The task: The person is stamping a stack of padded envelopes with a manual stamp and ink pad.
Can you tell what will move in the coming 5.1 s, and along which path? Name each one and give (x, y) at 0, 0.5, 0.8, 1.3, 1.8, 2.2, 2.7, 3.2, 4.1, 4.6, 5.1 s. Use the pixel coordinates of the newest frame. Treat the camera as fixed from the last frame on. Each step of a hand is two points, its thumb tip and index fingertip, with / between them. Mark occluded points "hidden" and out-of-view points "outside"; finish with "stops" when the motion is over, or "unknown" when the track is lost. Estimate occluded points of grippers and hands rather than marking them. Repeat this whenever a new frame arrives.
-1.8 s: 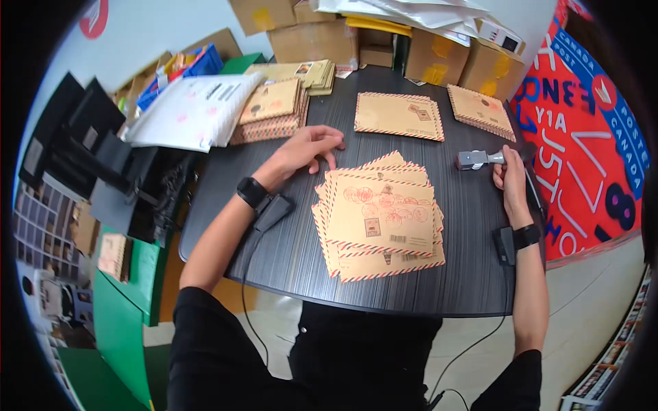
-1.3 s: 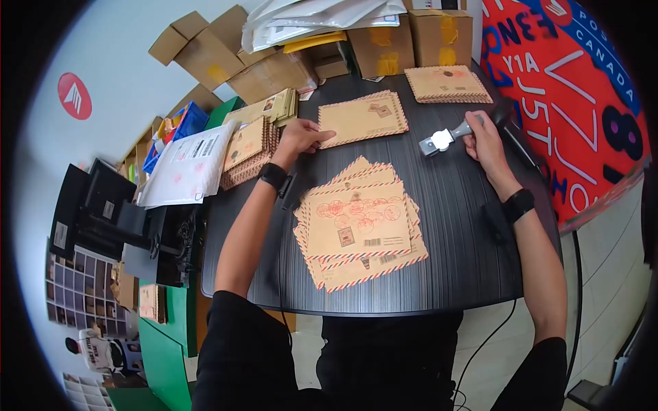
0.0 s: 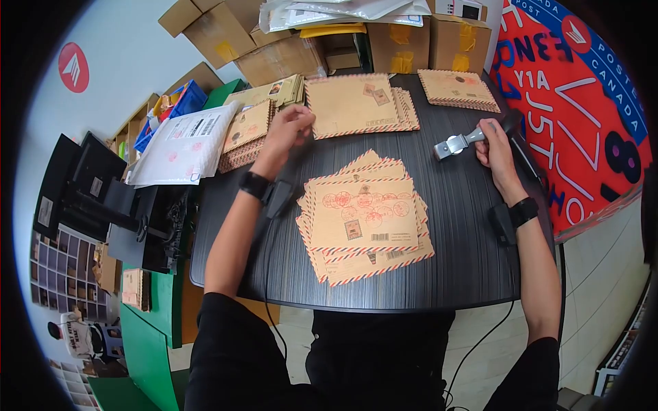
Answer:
grey metal hand stamp: (461, 142) (459, 142) (449, 115) (370, 174) (459, 136) (460, 140) (460, 141) (460, 143) (381, 174) (451, 139) (450, 144)
brown airmail envelope: (352, 105) (361, 195) (354, 201) (359, 197) (359, 197) (359, 197) (359, 197) hidden hidden hidden hidden
brown airmail envelope: hidden (364, 111) (364, 111) (364, 111) (364, 111) (367, 111) (350, 104) (364, 214) stops
left hand: (313, 117)/(312, 119) (301, 198)/(302, 201) (295, 173)/(295, 185) (295, 170)/(296, 181) (309, 148)/(310, 153) (340, 121)/(327, 123) (319, 112)/(311, 116) (306, 186)/(311, 185) (301, 177)/(309, 183) (320, 138)/(318, 146) (345, 120)/(327, 121)
right hand: (483, 119)/(479, 129) (482, 120)/(476, 128) (474, 84)/(467, 90) (369, 137)/(379, 133) (483, 118)/(479, 129) (486, 119)/(479, 128) (486, 119)/(478, 129) (482, 121)/(473, 128) (386, 136)/(395, 137) (479, 120)/(471, 127) (478, 121)/(472, 129)

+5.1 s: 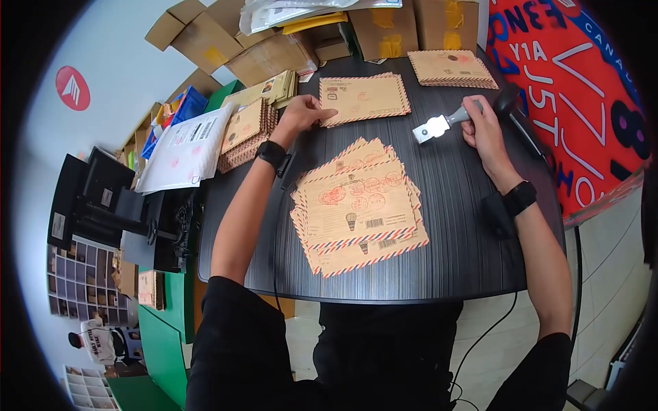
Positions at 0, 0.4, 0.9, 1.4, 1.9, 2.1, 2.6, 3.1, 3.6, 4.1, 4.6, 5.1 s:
grey metal hand stamp: (441, 124) (442, 123) (443, 123) (329, 150) (399, 130) (441, 113) (442, 119) stops
brown airmail envelope: (361, 99) (335, 98) (347, 205) (356, 205) stops
brown airmail envelope: hidden hidden (363, 100) (363, 100) (363, 100) (363, 100) (366, 99) (366, 100) (350, 101) (350, 98) (343, 105) (349, 108)
left hand: (335, 111)/(318, 113) (299, 122)/(292, 122) (288, 192)/(285, 193) (299, 179)/(305, 181) (298, 178)/(303, 180) (299, 171)/(304, 174) (333, 112)/(322, 116) (326, 114)/(322, 114) (311, 110)/(311, 115) (315, 110)/(311, 117) (305, 120)/(305, 123) (312, 122)/(306, 126)
right hand: (467, 97)/(463, 107) (469, 98)/(464, 107) (467, 99)/(459, 105) (321, 130)/(331, 121) (406, 92)/(410, 101) (461, 91)/(458, 103) (468, 93)/(462, 102) stops

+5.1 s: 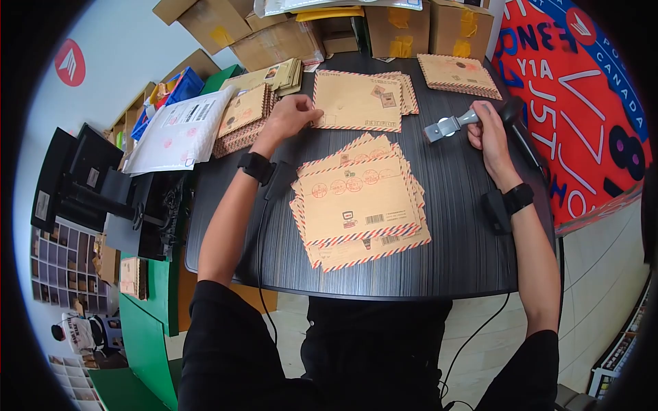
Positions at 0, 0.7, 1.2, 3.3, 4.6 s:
grey metal hand stamp: (452, 125) (449, 123) (347, 186) (449, 126) (450, 125)
brown airmail envelope: (357, 102) (352, 207) stops
left hand: (318, 112)/(312, 116) (298, 187)/(306, 174) (297, 195)/(304, 177) outside (332, 113)/(318, 111)
right hand: (478, 103)/(471, 109) (472, 93)/(467, 100) (350, 172)/(352, 157) (475, 103)/(466, 110) (478, 103)/(470, 111)

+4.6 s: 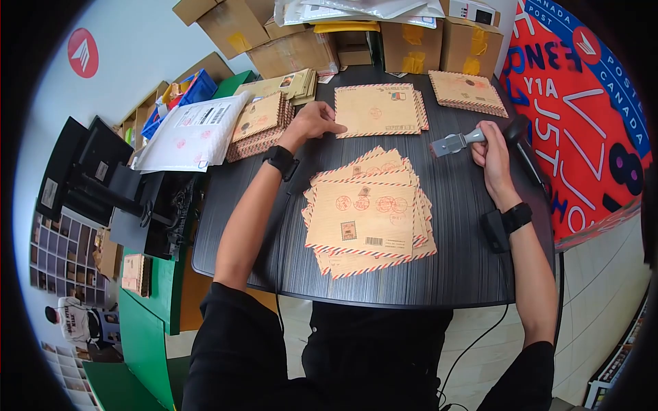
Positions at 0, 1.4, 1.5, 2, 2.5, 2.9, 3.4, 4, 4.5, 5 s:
grey metal hand stamp: (459, 142) (449, 137) (418, 137) (353, 194) (464, 142) (464, 148) (464, 149) (465, 147) (435, 130) (442, 140)
brown airmail envelope: (376, 110) (360, 200) (362, 203) (362, 203) (362, 203) (362, 203) (362, 203) (362, 203) hidden hidden
brown airmail envelope: hidden (377, 112) (377, 112) (377, 112) (377, 112) (382, 111) (380, 111) (356, 128) (359, 201) (358, 197)
left hand: (346, 125)/(332, 123) (310, 185)/(311, 182) (312, 185)/(313, 183) (314, 192)/(315, 186) (319, 163)/(324, 157) (356, 117)/(343, 117) (350, 118)/(338, 116) (311, 146)/(315, 142) (313, 176)/(321, 176) (315, 172)/(320, 164)
right hand: (485, 122)/(478, 129) (474, 100)/(467, 102) (437, 100)/(437, 95) (353, 174)/(359, 165) (487, 122)/(482, 129) (489, 125)/(483, 132) (488, 125)/(483, 132) (489, 125)/(482, 132) (460, 94)/(458, 93) (460, 108)/(457, 113)

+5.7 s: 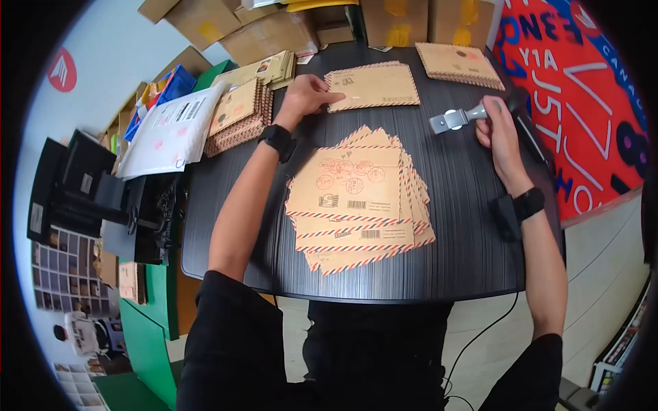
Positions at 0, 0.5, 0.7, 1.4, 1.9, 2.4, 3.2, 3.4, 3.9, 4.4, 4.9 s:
grey metal hand stamp: (459, 119) (457, 120) (457, 120) (458, 120) (459, 120) (444, 116) (441, 128) (461, 120) (457, 123) (456, 123) (446, 99)
brown airmail envelope: (372, 87) (370, 88) (369, 89) (365, 83) (342, 161) (346, 192) (350, 191) (350, 191) (350, 191) (350, 191) hidden
brown airmail envelope: hidden hidden hidden hidden (364, 91) (364, 91) (364, 91) (364, 91) (366, 86) (324, 102) (341, 175)
left hand: (343, 94)/(326, 92) (342, 100)/(324, 90) (338, 100)/(323, 90) (317, 89)/(316, 90) (288, 129)/(296, 122) (288, 170)/(299, 163) (286, 144)/(295, 143) (301, 119)/(300, 124) (334, 100)/(317, 103) (287, 130)/(290, 121) (280, 159)/(292, 153)

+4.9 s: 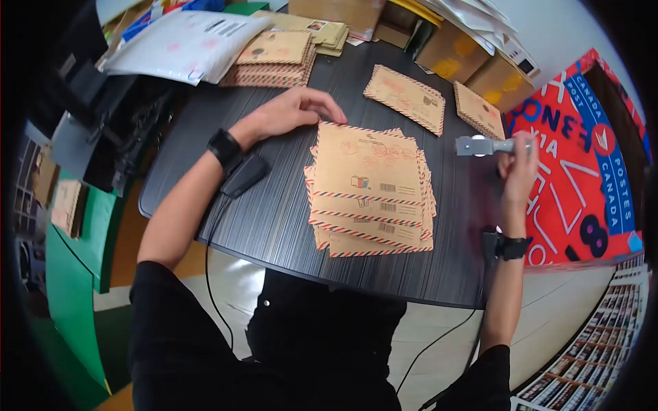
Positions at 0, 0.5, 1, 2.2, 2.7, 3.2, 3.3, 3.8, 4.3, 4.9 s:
grey metal hand stamp: (487, 146) (434, 135) (470, 152) (466, 158) (466, 158) (467, 158) (467, 157) (467, 158) (493, 126) (466, 145)
brown airmail envelope: (404, 99) (404, 99) (404, 99) (392, 94) (391, 94) (395, 85) (398, 79) (385, 164) (373, 164) (373, 164)
left hand: (322, 122)/(339, 122) (327, 115)/(335, 121) (329, 115)/(335, 119) (377, 91)/(363, 87) (370, 86)/(361, 85) (372, 81)/(365, 79) (371, 79)/(365, 77) (344, 121)/(347, 123) (332, 133)/(336, 132) (336, 129)/(341, 123)
right hand: (521, 134)/(514, 135) (460, 116)/(467, 110) (506, 131)/(500, 130) (494, 149)/(485, 154) unknown

